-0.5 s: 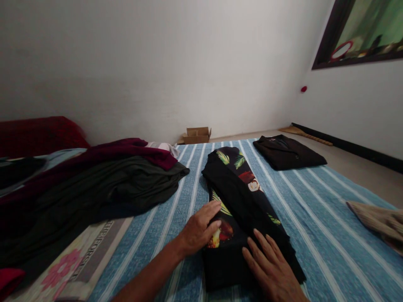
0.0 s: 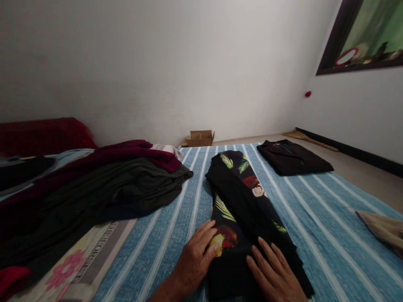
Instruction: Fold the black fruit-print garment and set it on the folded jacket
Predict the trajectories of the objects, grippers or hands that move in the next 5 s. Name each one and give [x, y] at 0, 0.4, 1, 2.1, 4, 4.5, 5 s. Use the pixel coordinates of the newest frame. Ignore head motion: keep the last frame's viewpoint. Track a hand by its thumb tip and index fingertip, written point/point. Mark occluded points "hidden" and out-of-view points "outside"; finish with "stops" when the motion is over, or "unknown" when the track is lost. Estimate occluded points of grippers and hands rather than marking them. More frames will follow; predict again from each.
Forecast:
black fruit-print garment: [247, 216] [247, 216] [247, 216] [248, 216] [243, 207] [246, 191] [234, 185]
left hand: [216, 245]/[220, 230] [213, 249]/[209, 231] [219, 249]/[217, 236] [212, 233]/[212, 224] [252, 214]/[256, 207] unknown

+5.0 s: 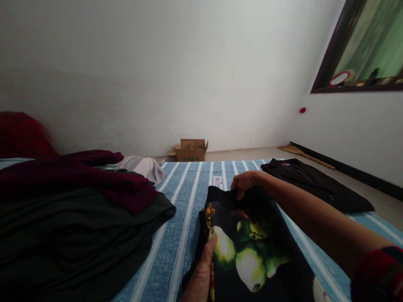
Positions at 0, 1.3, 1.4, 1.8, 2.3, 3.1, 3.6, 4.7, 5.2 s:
left hand: [214, 235]/[231, 238] [235, 224]/[223, 207] [235, 222]/[224, 206] [229, 217]/[221, 202] [228, 217]/[220, 202] [217, 222]/[208, 206] [209, 235]/[202, 214] [207, 229]/[201, 216] [206, 229]/[199, 213]
right hand: [231, 198]/[233, 197] [229, 188]/[236, 190] [231, 186]/[236, 188] [232, 216]/[231, 199] [232, 216]/[230, 200] [290, 226]/[281, 232] [286, 241]/[282, 245] [283, 242]/[283, 255] [281, 239]/[284, 249]

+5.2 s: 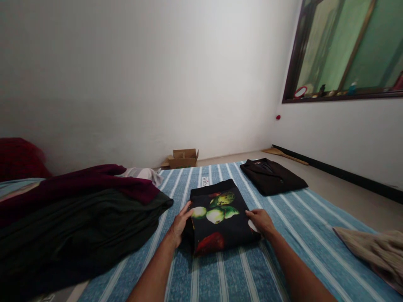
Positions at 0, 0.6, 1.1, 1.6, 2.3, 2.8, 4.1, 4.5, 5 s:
left hand: [194, 208]/[191, 202] [200, 198]/[197, 190] [227, 203]/[214, 195] [229, 206]/[216, 195] [219, 203]/[210, 195] [220, 205]/[210, 196] unknown
right hand: [246, 212]/[249, 219] [249, 207]/[252, 209] [249, 205]/[252, 212] [250, 205]/[251, 213] [249, 208]/[250, 218] [249, 209]/[249, 221] [248, 206]/[248, 217] stops

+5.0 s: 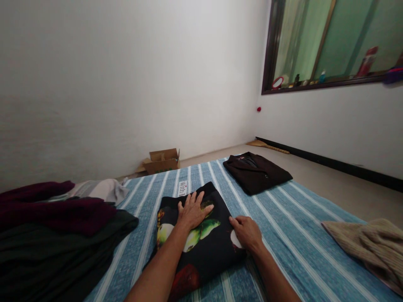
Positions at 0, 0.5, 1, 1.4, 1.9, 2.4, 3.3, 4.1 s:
black fruit-print garment: [198, 235] [200, 238] [203, 237] [207, 236] [206, 236] [207, 236] [211, 239] [203, 243]
right hand: [231, 217]/[232, 229] [231, 218]/[232, 231] [231, 221]/[233, 233] [233, 223]/[234, 234] [233, 222]/[234, 234] [233, 221]/[234, 234] [234, 223]/[236, 235] [197, 209]/[197, 212]

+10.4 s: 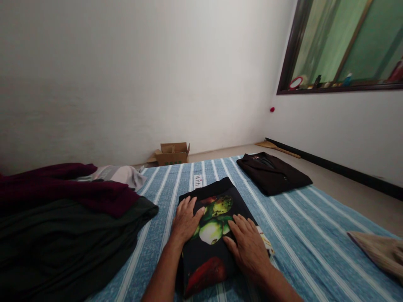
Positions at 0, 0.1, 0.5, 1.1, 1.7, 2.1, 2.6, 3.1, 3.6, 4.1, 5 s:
left hand: [202, 208]/[195, 199] [201, 208]/[195, 199] [202, 208]/[195, 198] [230, 198]/[219, 187] [230, 200]/[218, 187] [225, 198]/[214, 185] [210, 210]/[197, 198] [210, 212]/[197, 200] [210, 214]/[197, 201] unknown
right hand: [227, 237]/[228, 222] [226, 237]/[227, 223] [224, 239]/[226, 223] [225, 240]/[228, 223] [218, 255]/[221, 225] [218, 254]/[223, 224] [219, 255]/[223, 226] [218, 256]/[222, 229] [218, 257]/[222, 229] outside/[193, 261] [196, 294]/[186, 272]

